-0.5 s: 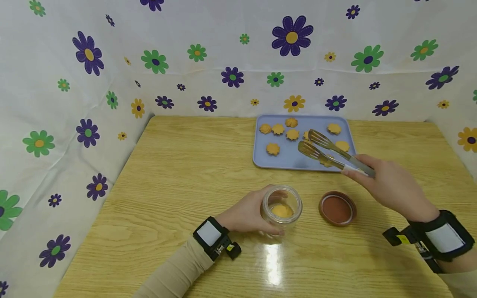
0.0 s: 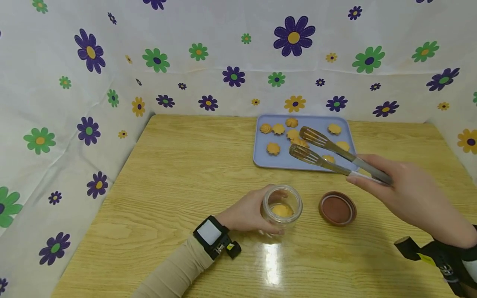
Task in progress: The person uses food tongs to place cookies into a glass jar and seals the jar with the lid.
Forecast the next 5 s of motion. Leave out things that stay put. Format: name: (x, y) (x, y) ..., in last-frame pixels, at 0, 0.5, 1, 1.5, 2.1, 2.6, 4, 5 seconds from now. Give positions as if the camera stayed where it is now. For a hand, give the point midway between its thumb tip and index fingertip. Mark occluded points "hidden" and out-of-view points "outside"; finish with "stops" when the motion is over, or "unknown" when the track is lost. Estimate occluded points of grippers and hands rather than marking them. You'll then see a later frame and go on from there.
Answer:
metal food tongs: (339, 161) (334, 191) (329, 200) (325, 203) (322, 203) (323, 202) (358, 166) (352, 166)
flower-shaped cookie: (300, 143) (288, 181) (283, 195) (281, 199) hidden hidden (276, 206) (276, 206)
right hand: (338, 167) (334, 193) (322, 201) (318, 203) (317, 204) (316, 204) (350, 172) (343, 173)

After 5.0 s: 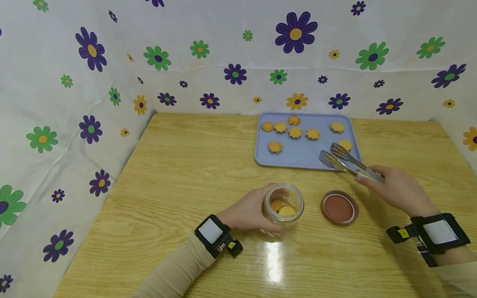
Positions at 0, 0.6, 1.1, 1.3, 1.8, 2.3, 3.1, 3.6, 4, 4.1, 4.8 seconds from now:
metal food tongs: (355, 165) (357, 163) (353, 158) (351, 161) (343, 174) (331, 199) (326, 203) (325, 203) (328, 198) (333, 191) (371, 150)
flower-shaped cookie: (333, 158) (334, 155) (325, 143) (316, 145) (300, 159) (287, 194) (283, 198) (278, 204) stops
right hand: (345, 172) (348, 170) (348, 166) (347, 168) (340, 180) (324, 201) (318, 202) (317, 202) (323, 196) (328, 190) (363, 160)

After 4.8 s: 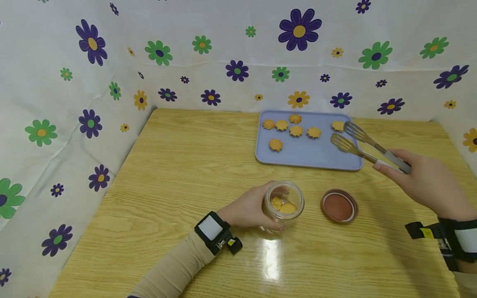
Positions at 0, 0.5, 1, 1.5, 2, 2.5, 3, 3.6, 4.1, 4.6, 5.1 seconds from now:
metal food tongs: (373, 150) (369, 152) (366, 155) (367, 154) (368, 153) (370, 151) (374, 148) (362, 145) (345, 171) (328, 198) (322, 203)
flower-shaped cookie: (345, 145) (345, 145) (345, 145) (349, 143) (352, 141) (353, 138) (356, 134) (331, 127) (301, 153) (287, 188) (283, 196)
right hand: (364, 159) (362, 162) (359, 165) (360, 164) (361, 163) (362, 162) (365, 160) (356, 159) (342, 179) (324, 200) (319, 204)

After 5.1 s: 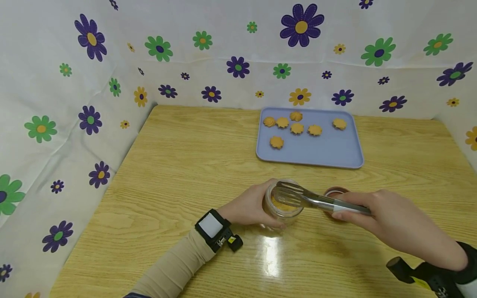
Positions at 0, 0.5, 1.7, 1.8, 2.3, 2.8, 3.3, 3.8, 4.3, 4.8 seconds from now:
metal food tongs: (323, 201) (324, 198) (336, 135) (336, 135) (335, 138) (335, 138) (337, 136) (343, 135) (346, 146) (336, 172)
flower-shaped cookie: (315, 130) (315, 130) (315, 130) (315, 130) (315, 130) (319, 129) (322, 127) (322, 121) (311, 128) (295, 158)
right hand: (320, 202) (320, 198) (332, 142) (331, 143) (329, 145) (330, 146) (332, 146) (337, 146) (341, 159) (335, 178)

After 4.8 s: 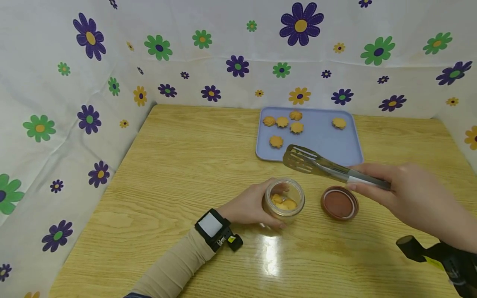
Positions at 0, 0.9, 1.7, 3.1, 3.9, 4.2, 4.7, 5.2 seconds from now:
metal food tongs: (336, 171) (333, 169) (300, 145) (301, 144) (333, 161) (332, 185) (332, 192) (334, 193)
flower-shaped cookie: (295, 157) (278, 196) stops
flower-shaped cookie: (277, 142) (277, 142) (277, 142) (282, 137) (290, 147) (285, 174) (287, 183) (284, 198)
right hand: (335, 177) (331, 174) (298, 151) (300, 151) (331, 168) (334, 189) (333, 195) (334, 194)

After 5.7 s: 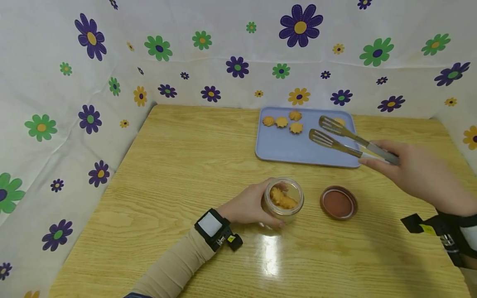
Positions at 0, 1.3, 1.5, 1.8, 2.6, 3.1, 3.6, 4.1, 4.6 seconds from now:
metal food tongs: (356, 144) (354, 130) (355, 130) (356, 129) (357, 131) (362, 134) (341, 178) (331, 194) (328, 196)
flower-shaped cookie: (338, 123) (340, 122) (342, 122) (343, 120) (336, 117) (324, 111) (293, 160) (289, 181) (287, 185)
right hand: (349, 154) (349, 140) (349, 140) (349, 142) (349, 143) (357, 147) (341, 184) (331, 196) (327, 198)

